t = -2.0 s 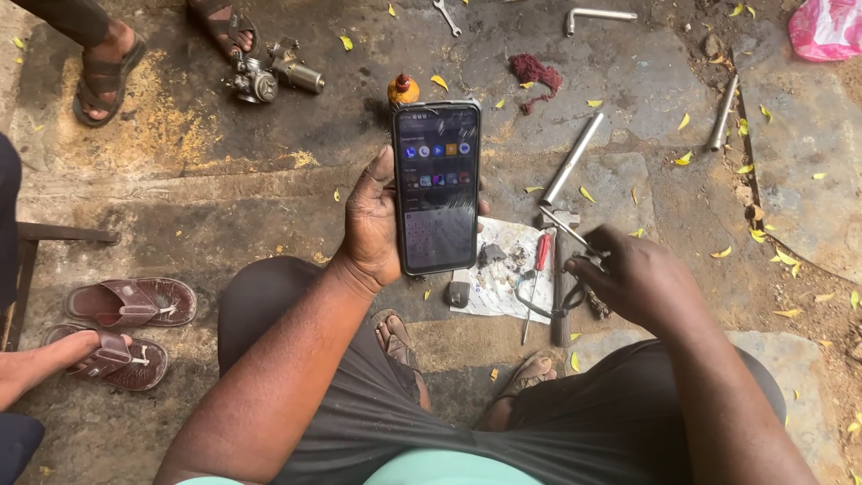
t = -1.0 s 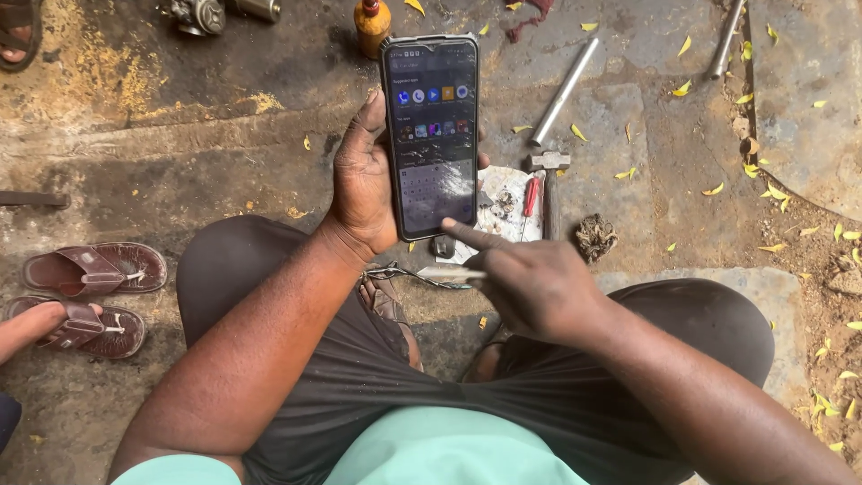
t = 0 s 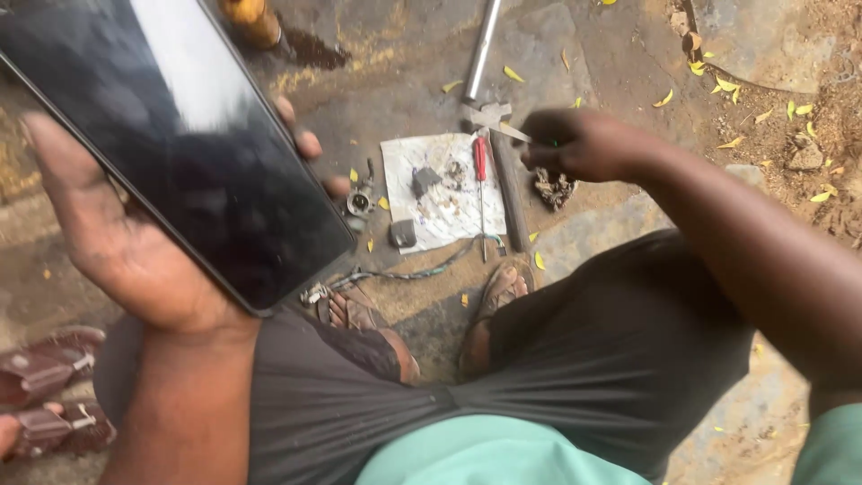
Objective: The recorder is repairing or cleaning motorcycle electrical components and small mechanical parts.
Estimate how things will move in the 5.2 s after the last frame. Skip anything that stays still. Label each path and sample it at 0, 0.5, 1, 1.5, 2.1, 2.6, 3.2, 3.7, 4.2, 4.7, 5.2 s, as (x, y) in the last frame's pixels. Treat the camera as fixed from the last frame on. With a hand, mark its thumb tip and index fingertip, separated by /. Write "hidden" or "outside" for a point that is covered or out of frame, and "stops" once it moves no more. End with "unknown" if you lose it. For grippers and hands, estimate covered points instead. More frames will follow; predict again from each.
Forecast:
black smartphone: (182, 148) (329, 159) (174, 292) (82, 308) hidden hidden hidden hidden hidden hidden hidden
green-handled screwdriver: (520, 136) (551, 222) (462, 233) (462, 233) (462, 233) (462, 233) (462, 233) (462, 233) (462, 233) hidden hidden
left hand: (36, 151)/(210, 118) (280, 108)/(356, 138) (187, 321)/(176, 276) outside unknown
right hand: (525, 156)/(522, 148) (508, 188)/(503, 179) (636, 277)/(647, 276) outside outside outside outside outside outside outside outside

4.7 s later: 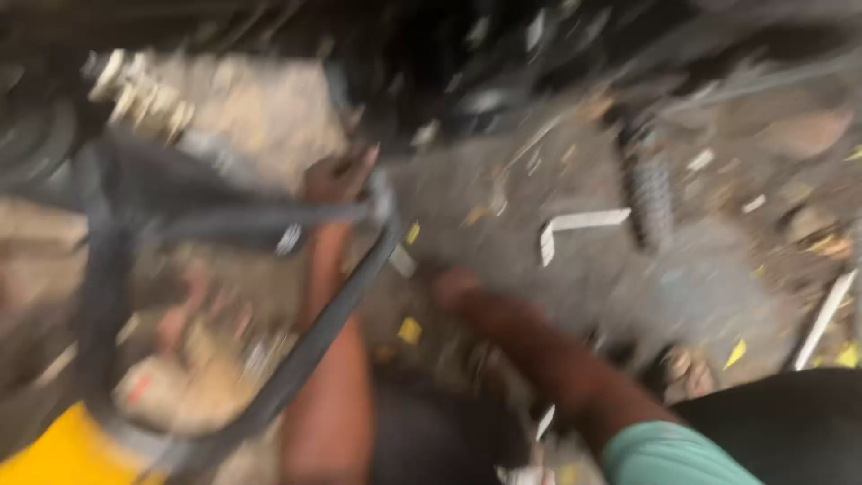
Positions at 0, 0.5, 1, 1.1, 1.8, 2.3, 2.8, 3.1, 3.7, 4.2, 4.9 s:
small silver spanner: (403, 261) (387, 272) (407, 189) (398, 165) (342, 166) (346, 161) (329, 146) (331, 153) (326, 146) (328, 156) (330, 160)
left hand: (365, 156)/(361, 156) (325, 134)/(323, 159) (323, 125)/(320, 161) (321, 121)/(319, 160) (309, 119)/(317, 156) (314, 121)/(321, 162) (305, 128)/(320, 161) (305, 123)/(321, 153) (301, 128)/(314, 156) stops
right hand: (401, 285)/(405, 274) (408, 274)/(405, 260) (404, 212)/(407, 202) (397, 180)/(393, 165) (340, 151)/(332, 170) (350, 152)/(349, 177) (328, 136)/(329, 135) (337, 145)/(341, 169) (324, 137)/(325, 136) (328, 140)/(335, 166) (331, 149)/(339, 177)

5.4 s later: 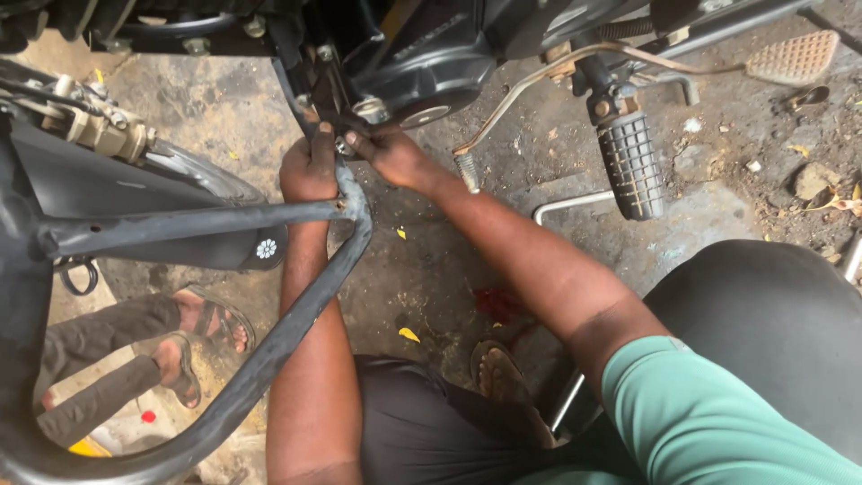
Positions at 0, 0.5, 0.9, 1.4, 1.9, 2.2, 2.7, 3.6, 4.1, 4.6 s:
small silver spanner: (346, 144) (354, 141) (344, 144) (341, 156) (341, 171) (336, 156) (328, 152) (342, 165) (352, 200) (469, 225)
left hand: (324, 126)/(331, 157) (325, 124)/(334, 152) (320, 123)/(334, 150) (319, 134)/(327, 156) (319, 137)/(332, 159) (316, 138)/(328, 157) (305, 133)/(327, 159) (317, 136)/(339, 167) (248, 129)/(256, 149) unknown
right hand: (348, 138)/(351, 147) (367, 135)/(368, 165) (342, 134)/(342, 134) (349, 152)/(354, 164) (360, 171)/(348, 185) (339, 149)/(340, 151) (329, 147)/(338, 163) (345, 155)/(349, 169) (356, 210)/(359, 200) (444, 356)/(429, 309)

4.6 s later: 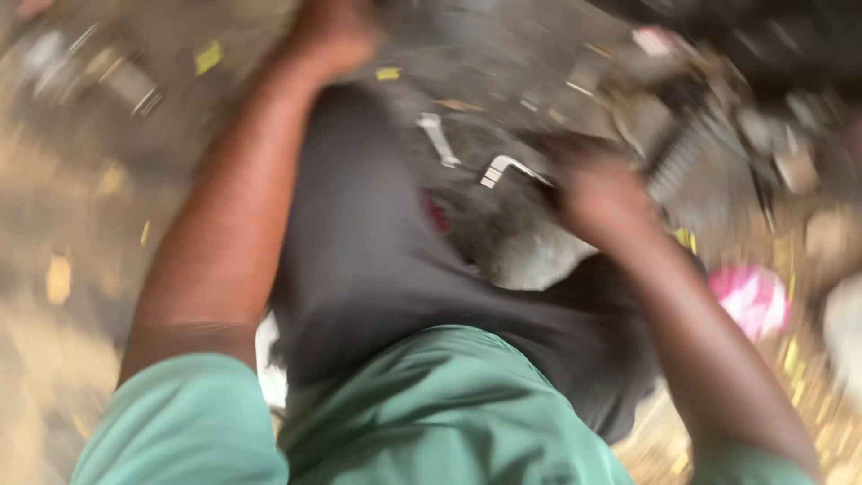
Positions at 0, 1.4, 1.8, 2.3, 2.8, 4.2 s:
dark red rag: (435, 213) (403, 245) (317, 310) (238, 305) hidden hidden

